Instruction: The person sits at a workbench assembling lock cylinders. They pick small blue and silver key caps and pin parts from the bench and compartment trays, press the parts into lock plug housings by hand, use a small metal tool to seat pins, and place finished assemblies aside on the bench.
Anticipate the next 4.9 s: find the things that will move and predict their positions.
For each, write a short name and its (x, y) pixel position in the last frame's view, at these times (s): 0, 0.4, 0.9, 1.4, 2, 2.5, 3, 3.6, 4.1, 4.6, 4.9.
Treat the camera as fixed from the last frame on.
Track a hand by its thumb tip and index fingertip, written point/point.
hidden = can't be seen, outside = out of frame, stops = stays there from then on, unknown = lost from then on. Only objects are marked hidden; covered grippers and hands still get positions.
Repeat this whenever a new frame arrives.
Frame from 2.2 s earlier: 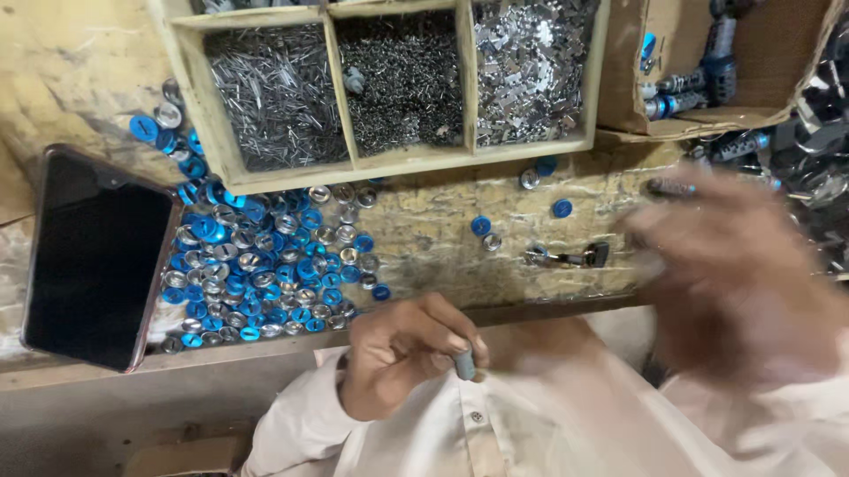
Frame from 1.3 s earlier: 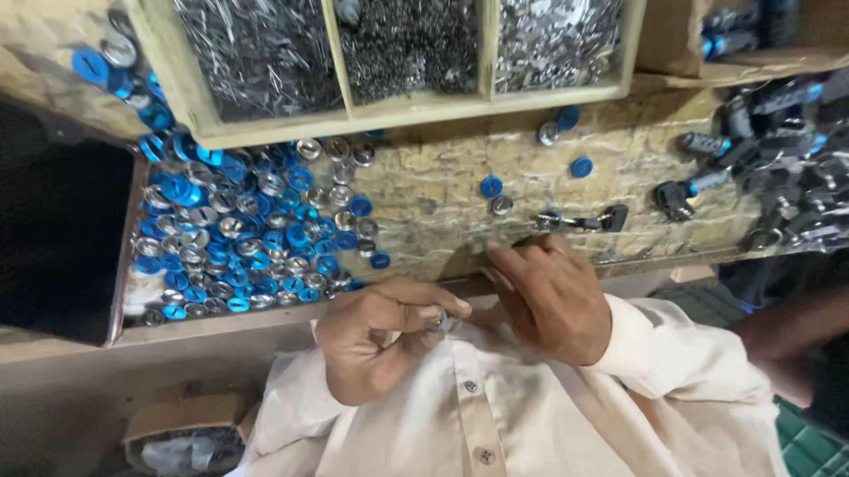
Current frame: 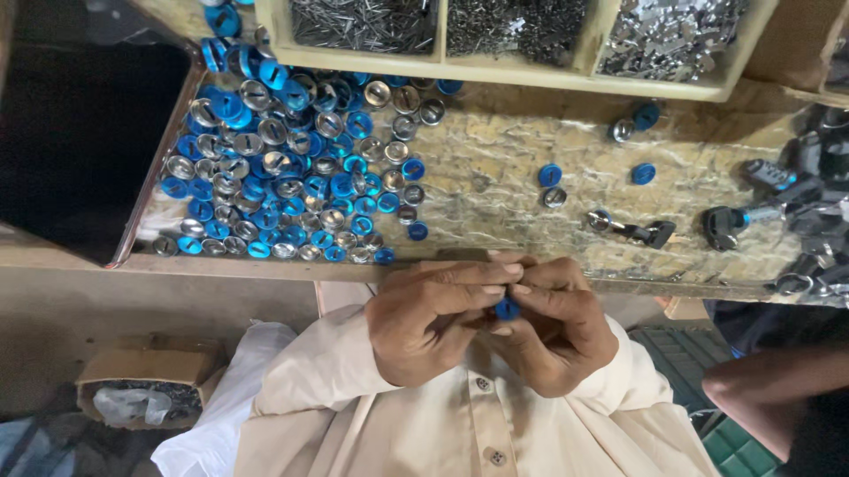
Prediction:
grey lock plug: (501, 305) (480, 331) (458, 341) (470, 311) (464, 295) (470, 290) (475, 289) (461, 296) outside hidden hidden
blue slotted cap: (505, 309) (485, 323) (462, 340) (473, 309) (469, 294) (475, 290) (479, 287) (466, 297) outside hidden hidden
black-headed keys on a ring: hidden hidden hidden hidden hidden hidden hidden (493, 302) outside hidden hidden
left hand: (486, 299)/(485, 289) (470, 333)/(498, 306) (462, 345)/(471, 325) (474, 308)/(481, 293) (476, 298)/(481, 279) (478, 294)/(482, 272) (480, 287)/(490, 270) (465, 299)/(480, 276) (482, 305)/(462, 226) (501, 308)/(492, 249) (479, 345)/(487, 302)
right hand: (501, 318)/(524, 287) (495, 327)/(500, 329) (594, 278)/(634, 247) (809, 232)/(843, 200) outside outside unknown

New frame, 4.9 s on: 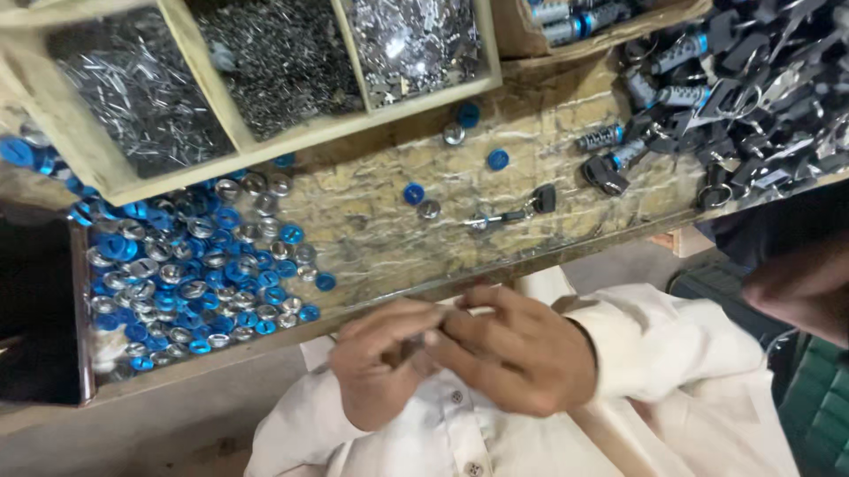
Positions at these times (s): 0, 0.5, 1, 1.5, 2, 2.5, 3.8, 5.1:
black-headed key pair: (531, 205) (485, 239) (557, 265) (466, 312) (442, 302) (427, 292) (483, 224) (483, 224)
blue slotted cap: (479, 223) (457, 229) (454, 207) stops
grey lock plug: (427, 339) (409, 332) (426, 313) (423, 305) (404, 295) (394, 284) hidden hidden
blue slotted cap: hidden (409, 328) (430, 310) (430, 303) (411, 293) (400, 278) (444, 242) (444, 242)
left hand: (440, 359)/(435, 317) (415, 337)/(414, 302) (436, 316)/(421, 286) (420, 304)/(409, 304) (410, 296)/(396, 273) (399, 292)/(380, 281) (444, 333)/(431, 313) (430, 300)/(424, 296)
right hand: (485, 365)/(464, 336) (518, 254)/(509, 235) (534, 286)/(520, 259) (490, 322)/(475, 302) (454, 310)/(449, 288) (438, 310)/(425, 290) (473, 304)/(472, 289) unknown

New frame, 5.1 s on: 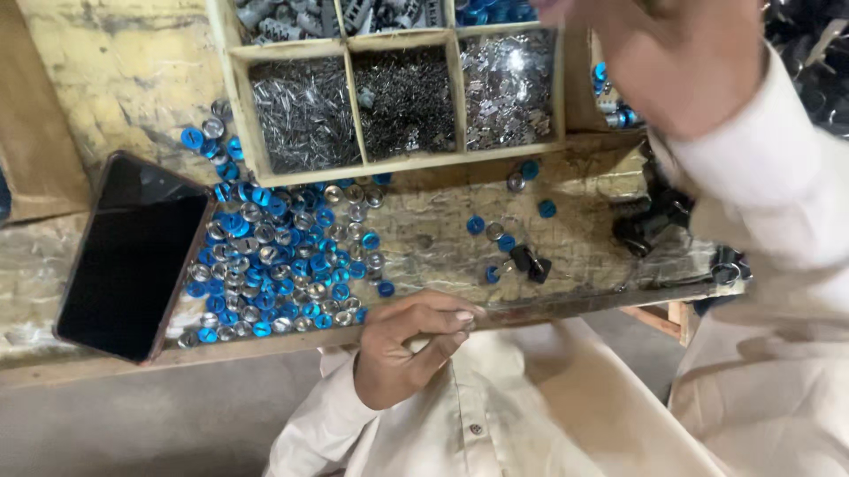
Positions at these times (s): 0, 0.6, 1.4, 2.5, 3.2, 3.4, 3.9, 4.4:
grey lock plug: hidden (452, 317) (451, 303) (466, 370) (451, 347) (452, 345) (455, 331) hidden
blue slotted cap: hidden (491, 317) (500, 305) (478, 375) (456, 346) (458, 344) (460, 330) hidden
black-headed keys with white tag: hidden hidden hidden hidden hidden (790, 157) (535, 328) (504, 335)
left hand: (464, 334)/(461, 328) (456, 332)/(446, 327) (454, 310)/(445, 304) (475, 395)/(478, 345) (455, 348)/(457, 328) (459, 345)/(465, 325) (450, 336)/(455, 307) (462, 344)/(479, 307)

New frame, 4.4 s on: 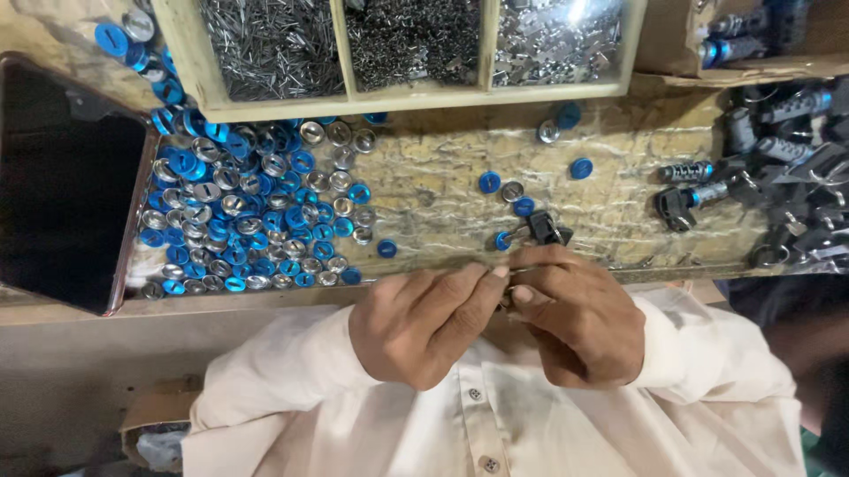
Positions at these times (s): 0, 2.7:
left hand: (462, 305)/(486, 270) (466, 284)/(459, 251)
right hand: (540, 311)/(527, 298) (712, 32)/outside

